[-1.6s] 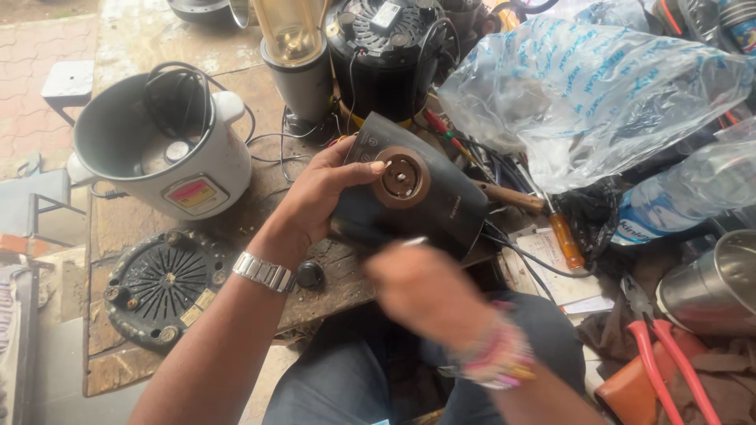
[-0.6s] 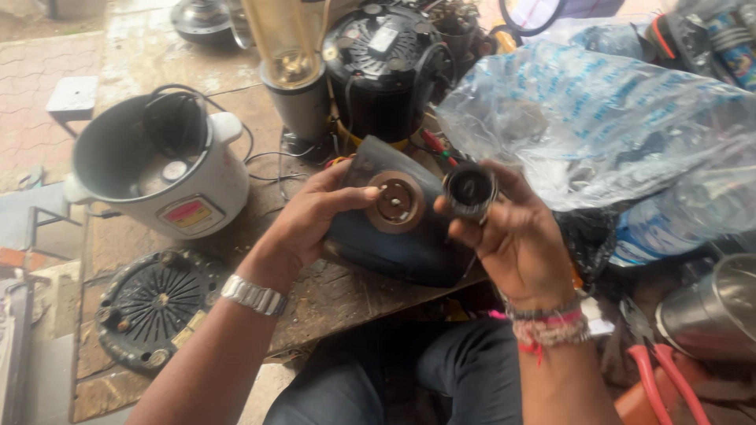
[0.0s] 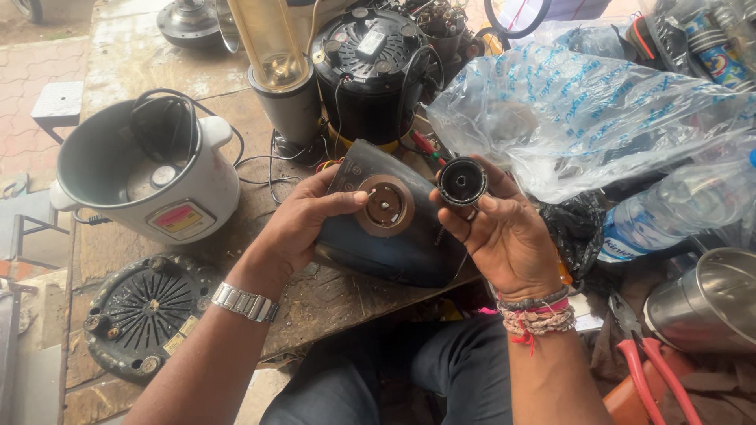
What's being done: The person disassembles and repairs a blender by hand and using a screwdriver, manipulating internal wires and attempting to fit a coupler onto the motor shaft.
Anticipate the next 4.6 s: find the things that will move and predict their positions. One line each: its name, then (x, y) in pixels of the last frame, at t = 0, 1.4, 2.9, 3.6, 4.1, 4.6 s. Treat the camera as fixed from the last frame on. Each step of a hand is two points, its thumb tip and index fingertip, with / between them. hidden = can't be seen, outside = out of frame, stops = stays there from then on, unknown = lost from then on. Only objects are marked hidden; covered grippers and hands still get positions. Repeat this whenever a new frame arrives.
dark blender base with copper dial ring: (390, 220) (371, 221) (383, 220) stops
round black knob: (462, 182) (380, 200) (444, 187) (441, 188) (438, 189) (428, 189)
right hand: (485, 199)/(469, 158) (375, 213)/(385, 173) (476, 182)/(450, 177) (473, 183)/(452, 179) (471, 185)/(451, 178) (428, 203)/(433, 177)

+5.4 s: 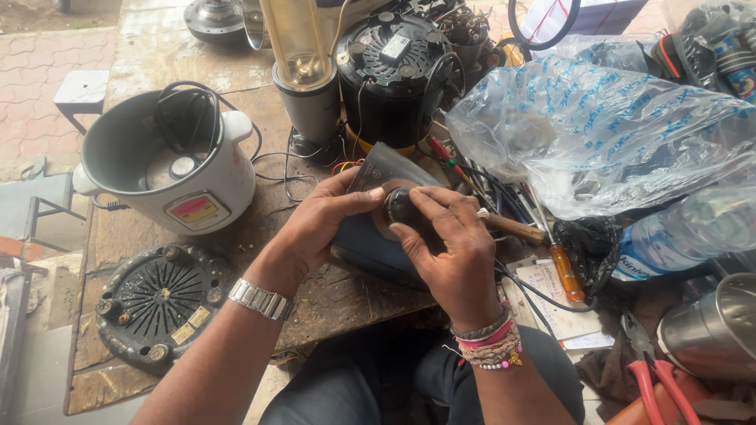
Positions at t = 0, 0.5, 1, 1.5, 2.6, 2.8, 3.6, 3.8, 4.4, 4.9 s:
round black knob: (402, 205) (398, 207) (400, 215) stops
left hand: (378, 190)/(390, 171) (377, 192)/(388, 176) (394, 204)/(395, 185) (399, 208)/(398, 189) (366, 175)/(390, 190) stops
right hand: (394, 227)/(414, 190) (392, 227)/(402, 198) (397, 226)/(415, 192) (396, 237)/(412, 199) (403, 235)/(390, 204) (412, 230)/(378, 218) (380, 215)/(406, 204) (397, 195)/(417, 188) (388, 243)/(406, 199) (393, 247)/(406, 195)

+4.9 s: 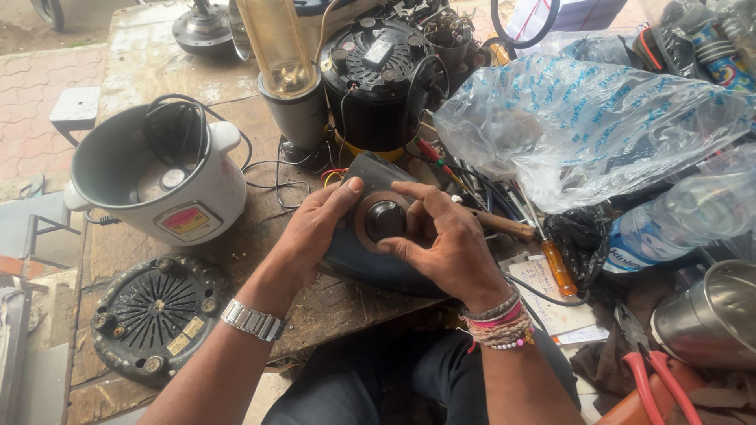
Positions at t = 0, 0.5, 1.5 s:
left hand: (353, 181)/(376, 193) (351, 179)/(373, 194) (344, 165)/(374, 186)
right hand: (380, 250)/(391, 198) (370, 246)/(403, 201) (369, 225)/(386, 192)

